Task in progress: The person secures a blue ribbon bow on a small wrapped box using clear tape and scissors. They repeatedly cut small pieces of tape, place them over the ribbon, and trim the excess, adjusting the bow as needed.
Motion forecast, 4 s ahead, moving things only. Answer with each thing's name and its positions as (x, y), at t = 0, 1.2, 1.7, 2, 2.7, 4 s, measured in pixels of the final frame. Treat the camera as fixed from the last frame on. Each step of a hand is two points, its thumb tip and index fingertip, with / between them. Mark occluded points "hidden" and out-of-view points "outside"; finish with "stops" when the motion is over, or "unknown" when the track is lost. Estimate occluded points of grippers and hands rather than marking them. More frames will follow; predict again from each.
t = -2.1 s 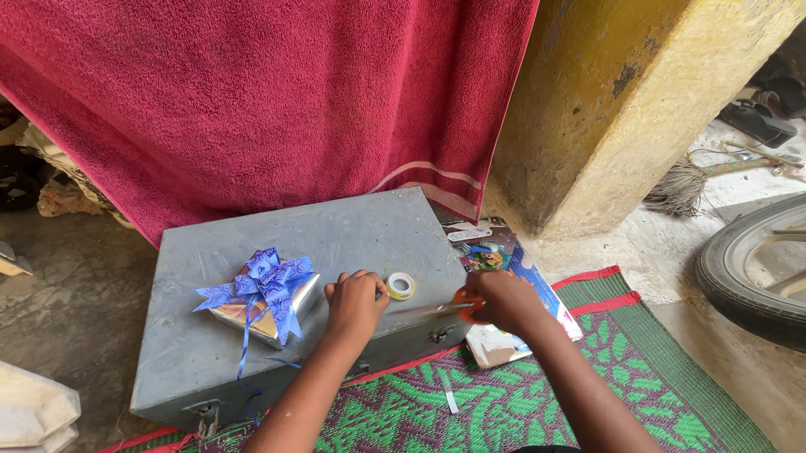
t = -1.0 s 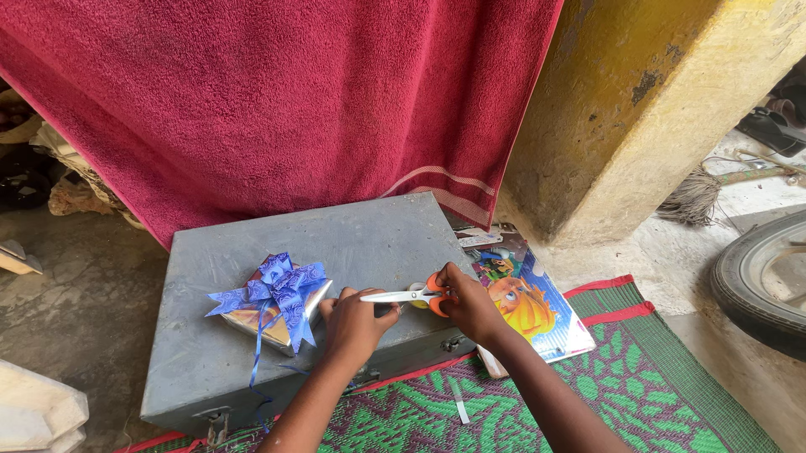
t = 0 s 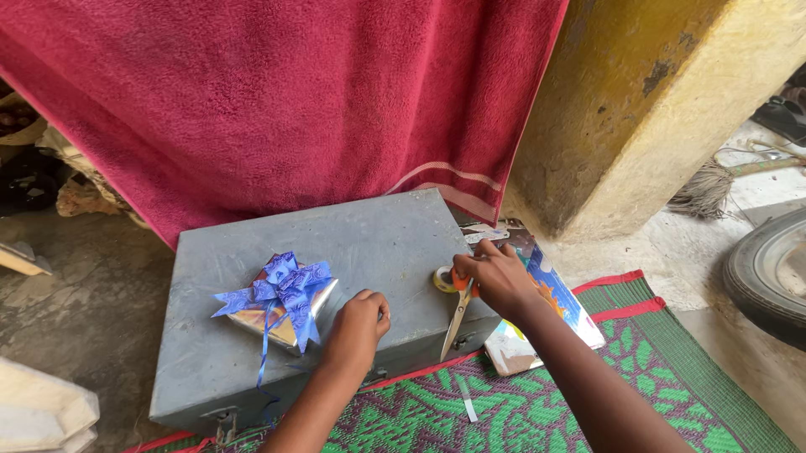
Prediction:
orange-handled scissors: (461, 306) (478, 270) (440, 359) (431, 357) (423, 352) (421, 315)
roll of clear tape: (445, 279) (455, 263) stops
strip of clear tape: hidden (400, 296) (387, 300) (390, 299) (382, 304) hidden
left hand: (384, 318)/(383, 314) (372, 314)/(369, 311) (375, 310)/(371, 313) (377, 311)/(372, 313) (378, 311)/(374, 315) (372, 326)/(368, 327)
right hand: (472, 283)/(461, 274) (478, 289)/(479, 274) (442, 352)/(457, 398) (433, 354)/(452, 393) (419, 355)/(450, 386) (434, 342)/(456, 304)

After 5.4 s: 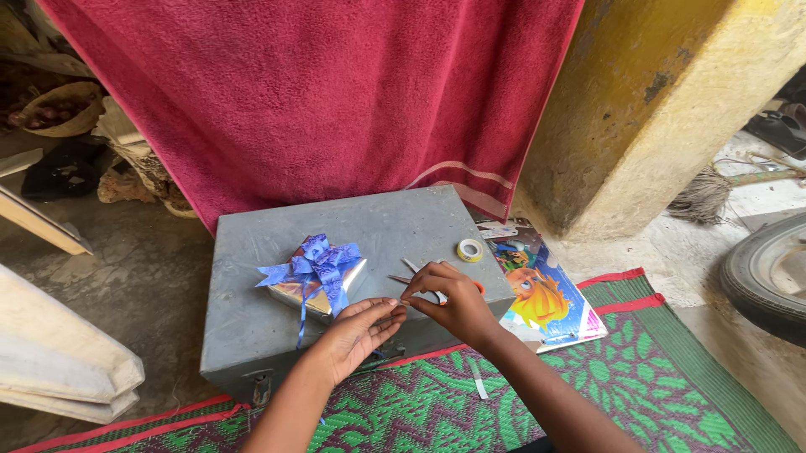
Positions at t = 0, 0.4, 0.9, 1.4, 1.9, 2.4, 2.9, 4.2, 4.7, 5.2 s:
strip of clear tape: (401, 303) (376, 300) (332, 299) (328, 300) (334, 297) (339, 295) (334, 298) (335, 298) (333, 300) hidden
left hand: (388, 303)/(397, 304) (322, 281)/(333, 282) (315, 304)/(316, 302) (318, 298)/(315, 301) (327, 299)/(321, 304) (329, 302)/(319, 302) (325, 301)/(316, 299) (326, 302)/(318, 301) (327, 302)/(320, 302) (333, 300)/(319, 304)
right hand: (411, 305)/(408, 296) (382, 304)/(383, 300) (343, 298)/(347, 305) (334, 300)/(337, 305) (339, 294)/(348, 294) (350, 292)/(365, 293) (345, 292)/(359, 298) (342, 292)/(356, 302) (339, 296)/(356, 302) (338, 301)/(357, 303)

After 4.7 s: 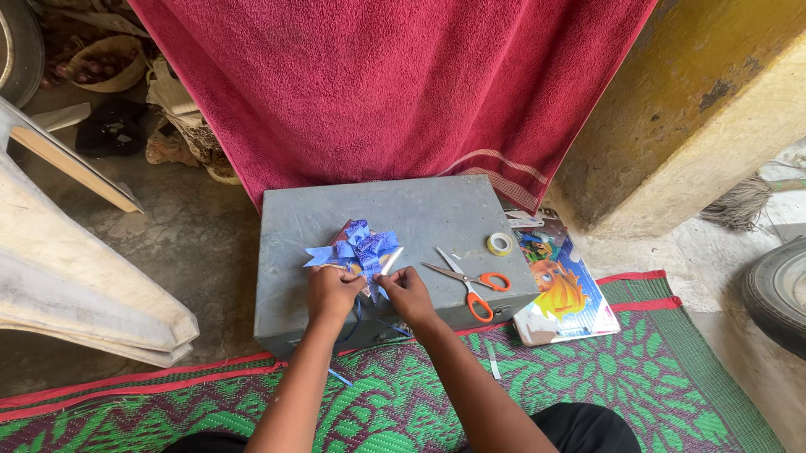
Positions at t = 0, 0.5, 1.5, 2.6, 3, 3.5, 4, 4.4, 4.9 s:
orange-handled scissors: (469, 282) (469, 282) (469, 282) (469, 282) (463, 281) (459, 278) (462, 284) (457, 304) (493, 304)
small wrapped gift box with blue bow: (359, 255) (358, 256) (359, 259) (365, 261) (368, 250) (380, 250) stops
left hand: (365, 280)/(358, 280) (370, 279)/(357, 282) (328, 267)/(311, 267) (345, 285)/(323, 288) (378, 253)/(369, 245) (418, 263)/(413, 259) (426, 264)/(420, 262) (429, 257)/(418, 253) (428, 277)/(434, 268)
right hand: (376, 276)/(391, 283) (374, 280)/(390, 283) (386, 269)/(394, 286) (415, 260)/(418, 254) (471, 287)/(476, 272) (472, 302)/(482, 280) (473, 315)/(489, 291) (476, 319)/(483, 305) (518, 332)/(518, 323)

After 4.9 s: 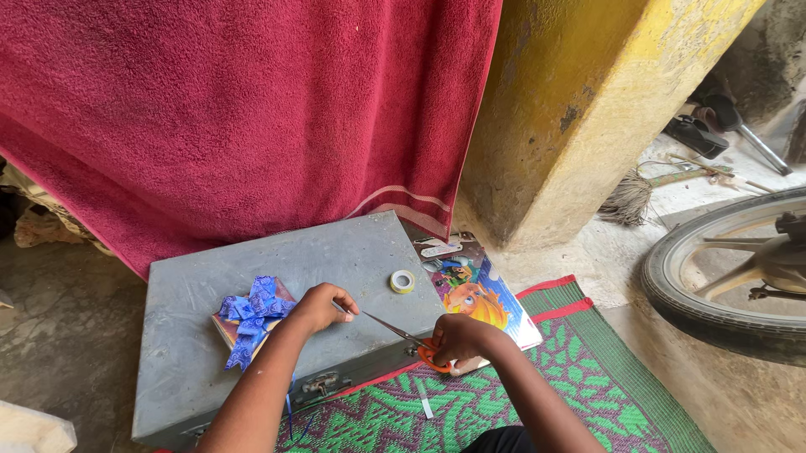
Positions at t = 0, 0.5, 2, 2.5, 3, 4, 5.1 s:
orange-handled scissors: (413, 340) (416, 348) (390, 277) (391, 280) (389, 274) (419, 331) (418, 358)
left hand: (350, 321)/(355, 311) (355, 322)/(358, 309) (369, 332)/(363, 315) (369, 342)/(371, 331) (367, 339)/(378, 336) (361, 326)/(372, 318) (364, 325)/(373, 316)
right hand: (440, 365)/(440, 355) (416, 365)/(438, 373) (393, 290)/(411, 286) (395, 290)/(410, 282) (394, 285)/(411, 277) (420, 339)/(428, 352) (416, 372)/(428, 375)

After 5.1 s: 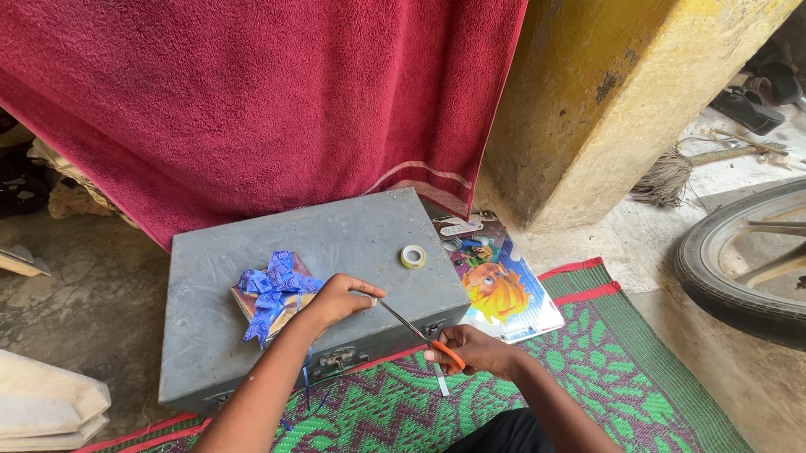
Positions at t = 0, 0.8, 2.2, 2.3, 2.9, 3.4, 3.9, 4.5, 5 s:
orange-handled scissors: (427, 341) (426, 345) (409, 307) (415, 317) stops
strip of clear tape: (383, 298) (386, 302) (378, 307) (378, 308) (383, 295) (346, 289) (309, 307) (284, 308) (276, 312)
left hand: (374, 306)/(383, 298) (369, 316)/(385, 304) (369, 329)/(377, 312) (371, 328)/(377, 310) (367, 309)/(376, 288) (342, 303)/(350, 281) (301, 307)/(306, 281) (273, 312)/(281, 303) (266, 314)/(265, 311)
right hand: (425, 355)/(437, 358) (424, 363)/(440, 361) (416, 330)/(406, 304) (404, 336)/(386, 306) (403, 331)/(385, 304) (351, 319)/(347, 297) (314, 316)/(315, 309) (294, 306)/(286, 313) (291, 308)/(281, 319)

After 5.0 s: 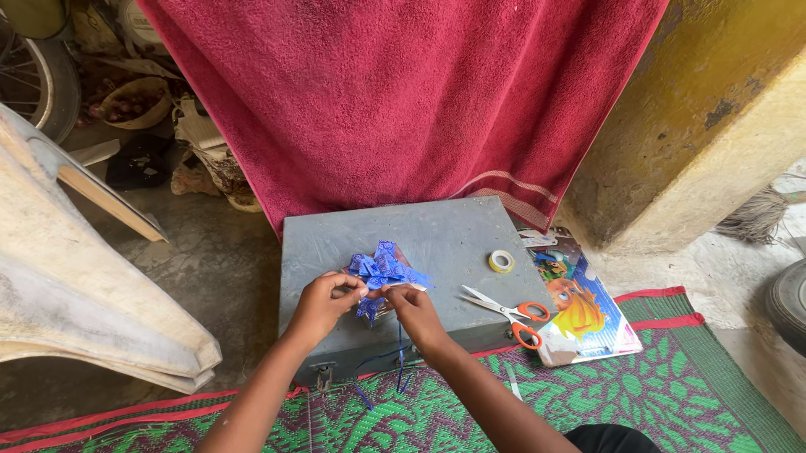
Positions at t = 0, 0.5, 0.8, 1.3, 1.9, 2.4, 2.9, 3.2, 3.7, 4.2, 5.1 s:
left hand: (364, 292)/(362, 289) (357, 294)/(354, 297) (354, 291)/(352, 293) (357, 296)/(355, 297) (359, 298)/(353, 295) (352, 298)/(342, 291) (347, 298)/(342, 292) (354, 297)/(343, 291) (349, 293)/(340, 289) (347, 293)/(341, 288) (344, 293)/(341, 275)
right hand: (387, 289)/(375, 299) (370, 325)/(366, 310) (372, 330)/(364, 310) (374, 330)/(365, 308) (375, 331)/(365, 308) (372, 333)/(365, 300) (370, 338)/(365, 295) (374, 340)/(367, 297) (383, 341)/(371, 303) (421, 286)/(426, 261) (412, 303)/(413, 291)

